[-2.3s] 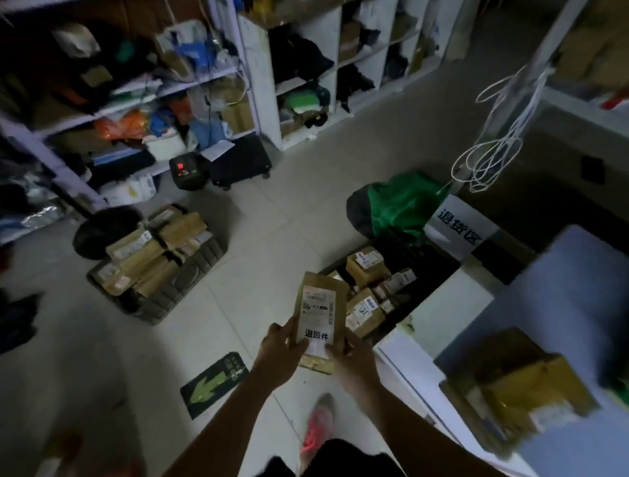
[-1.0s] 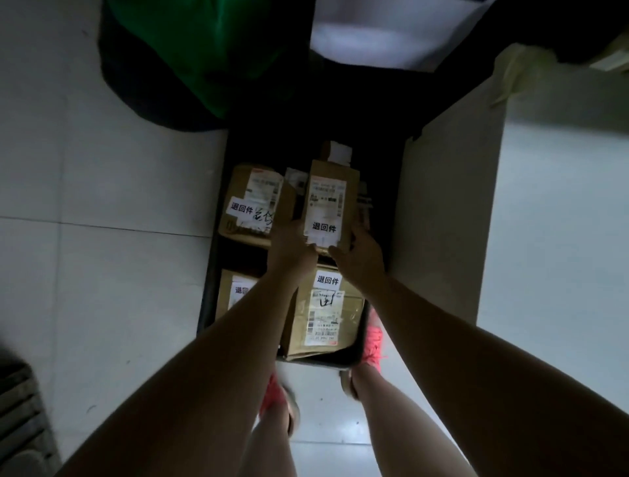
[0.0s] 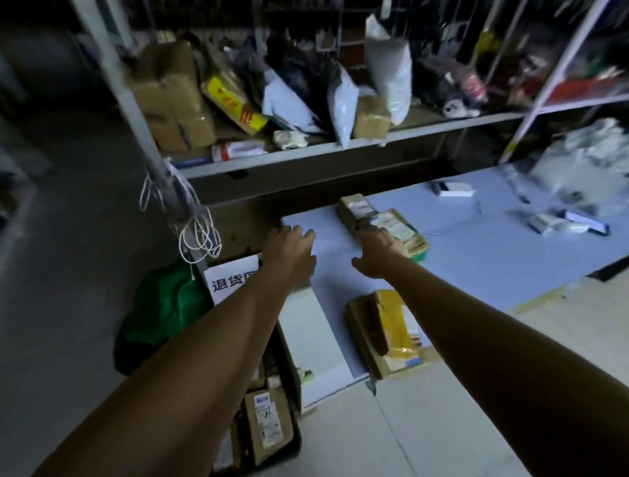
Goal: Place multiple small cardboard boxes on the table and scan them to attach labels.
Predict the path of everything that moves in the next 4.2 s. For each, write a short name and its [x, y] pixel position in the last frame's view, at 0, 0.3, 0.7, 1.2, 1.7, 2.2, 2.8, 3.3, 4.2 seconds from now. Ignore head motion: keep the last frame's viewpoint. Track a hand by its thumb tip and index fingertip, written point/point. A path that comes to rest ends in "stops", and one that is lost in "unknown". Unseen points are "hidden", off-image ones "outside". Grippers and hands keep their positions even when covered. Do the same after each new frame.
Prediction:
small cardboard box with blue-marked label: [391, 227] [391, 227] [391, 227] [390, 225] [427, 209] [518, 212] [519, 224] [532, 228] [531, 228]
black handheld scanner phone: [587, 222] [587, 222] [587, 222] [587, 222] [587, 222] [587, 222] [587, 222] [582, 215] [572, 203]
left hand: [312, 254]/[309, 235] [413, 276]/[403, 253] [425, 262]/[412, 250] [399, 236]/[388, 236] [430, 215]/[420, 205] [523, 216]/[506, 207] [530, 228]/[512, 227] [545, 226]/[520, 224] [546, 235]/[518, 227]
right hand: [353, 258]/[356, 234] [450, 276]/[448, 251] [460, 260]/[456, 243] [409, 232]/[407, 224] [442, 215]/[434, 207] [533, 217]/[524, 211] [532, 223]/[525, 223] [560, 214]/[547, 201] [560, 206]/[557, 194]

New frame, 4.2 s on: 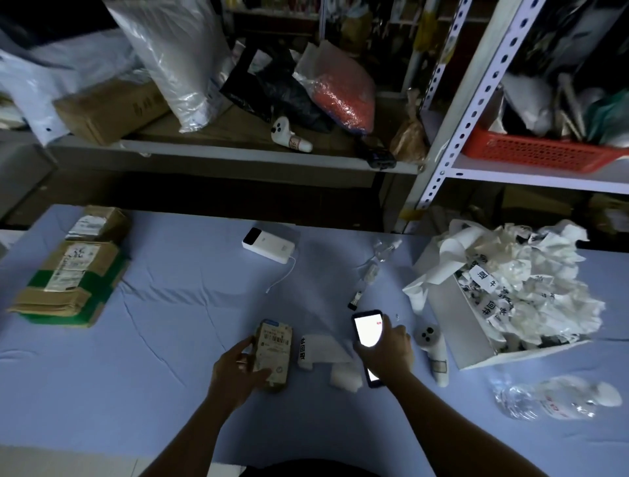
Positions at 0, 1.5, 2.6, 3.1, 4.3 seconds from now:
small cardboard box with blue-marked label: [273, 353] [246, 345] [268, 342] stops
black handheld scanner phone: [371, 346] [330, 365] [396, 388] [395, 379] [395, 379]
white strip of labels: [330, 358] [330, 358] [330, 358] [330, 358] [319, 396]
left hand: [269, 377]/[253, 342] [248, 365]/[231, 338] [265, 359]/[255, 346] [265, 345]/[254, 341] [289, 355]/[289, 352]
right hand: [353, 341]/[381, 318] [317, 382]/[321, 329] [374, 384]/[397, 353] [329, 344]/[333, 318] [310, 363]/[298, 338]

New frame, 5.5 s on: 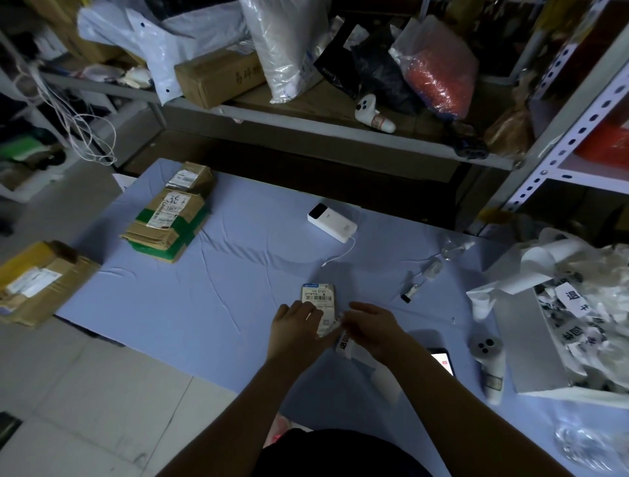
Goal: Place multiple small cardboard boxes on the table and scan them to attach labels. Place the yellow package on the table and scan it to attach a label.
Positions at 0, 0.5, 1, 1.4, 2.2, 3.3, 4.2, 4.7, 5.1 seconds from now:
small cardboard box with blue-marked label: [318, 306] [318, 306] [315, 303] [315, 306] [73, 349] outside [70, 295] stops
white strip of labels: [371, 364] [363, 350] stops
white return sticker: [332, 326] [323, 327] [320, 327] [321, 328] [104, 354] outside [75, 313] hidden hidden
left hand: [338, 327]/[317, 318] [314, 327]/[310, 323] [308, 317]/[306, 315] [304, 314]/[304, 309] [71, 374]/[56, 349] outside [57, 299]/[61, 297] outside/[6, 243] outside
right hand: [340, 319]/[345, 305] [333, 329]/[339, 313] [326, 317]/[324, 321] [323, 323]/[333, 310] [92, 365]/[92, 342] outside [63, 302]/[76, 298] [23, 266]/[38, 257] outside

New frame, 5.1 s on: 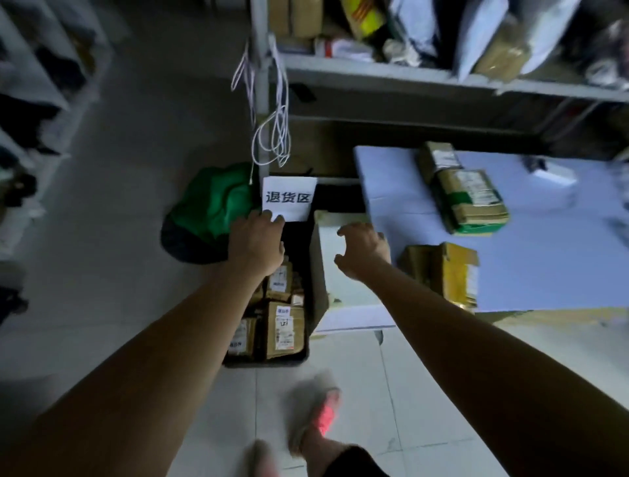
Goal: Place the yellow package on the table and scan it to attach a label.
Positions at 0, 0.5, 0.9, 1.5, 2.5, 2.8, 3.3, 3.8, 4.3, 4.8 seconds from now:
yellow package: [459, 276] [459, 276] [458, 271] [560, 212] [615, 240] [610, 240] [606, 225] [611, 222] [600, 225] [588, 209]
left hand: [283, 241]/[278, 223] [431, 269]/[414, 250] [465, 285]/[450, 274] [555, 198]/[549, 196] outside/[598, 228] outside/[598, 228] outside/[596, 216] outside/[599, 212] [628, 237]/[599, 215] [614, 224]/[598, 203]
right hand: [338, 253]/[339, 235] [478, 266]/[481, 248] [469, 273]/[470, 251] [583, 215]/[590, 211] outside outside outside outside outside outside

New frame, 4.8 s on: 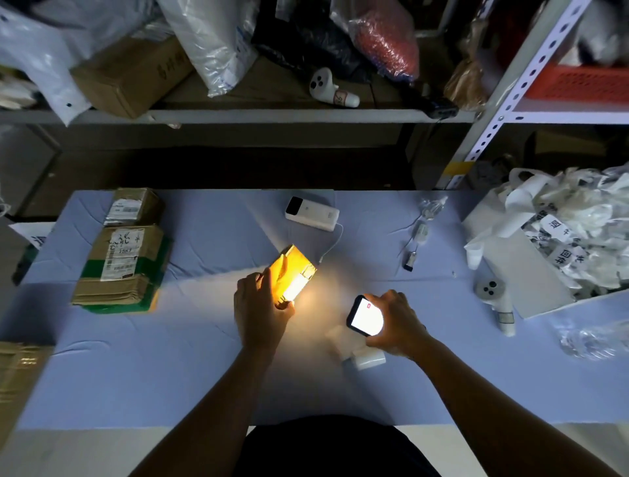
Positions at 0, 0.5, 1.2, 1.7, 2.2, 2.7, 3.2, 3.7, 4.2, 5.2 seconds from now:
yellow package: [292, 275] [286, 274] [308, 309] [303, 309] [299, 311] [299, 311] [299, 311] [299, 311] [299, 311] [307, 304]
black handheld scanner phone: [376, 322] [383, 321] [418, 347] [421, 341] stops
white strip of labels: [356, 347] [356, 347] [356, 347] [347, 348] [372, 341] [374, 368] [361, 367] [366, 366] stops
white return sticker: hidden hidden hidden hidden hidden hidden hidden [355, 314] [356, 305] [318, 295]
left hand: [291, 306]/[269, 275] [284, 306]/[269, 274] [308, 333]/[284, 302] [312, 352]/[299, 324] [353, 334]/[345, 321] [363, 327]/[360, 313] [356, 337]/[353, 320] [361, 321]/[354, 305] [349, 303]/[353, 308] [326, 323]/[296, 281]
right hand: [363, 339]/[365, 293] [363, 338]/[366, 290] [398, 347]/[418, 317] [344, 345]/[336, 316] [369, 311]/[367, 311] [377, 334]/[367, 332] [364, 334]/[357, 323] [361, 327]/[356, 310] [358, 320]/[351, 303] [328, 292]/[332, 275]

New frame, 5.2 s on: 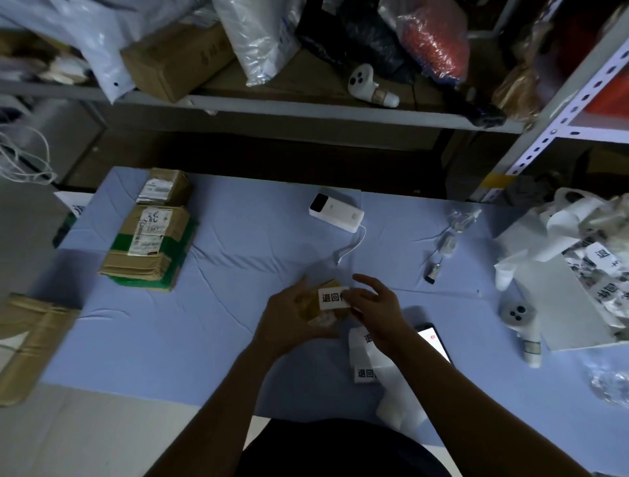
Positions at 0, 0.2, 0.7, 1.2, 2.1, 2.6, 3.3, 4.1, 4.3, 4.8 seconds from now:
yellow package: [320, 304] [318, 311] [317, 304] [310, 307] [27, 454] outside outside outside outside hidden
white return sticker: [333, 297] [324, 302] [315, 303] [310, 305] [36, 440] outside outside [17, 306] hidden hidden
left hand: [338, 327]/[313, 280] [311, 300]/[306, 290] [304, 308]/[310, 304] [291, 309]/[276, 307] outside outside outside [4, 310]/[8, 304] outside outside
right hand: [343, 295]/[350, 278] [333, 298]/[337, 282] [317, 305]/[315, 303] [331, 302]/[340, 287] [80, 421]/[85, 407] outside outside [34, 315]/[46, 307] outside/[7, 287] outside

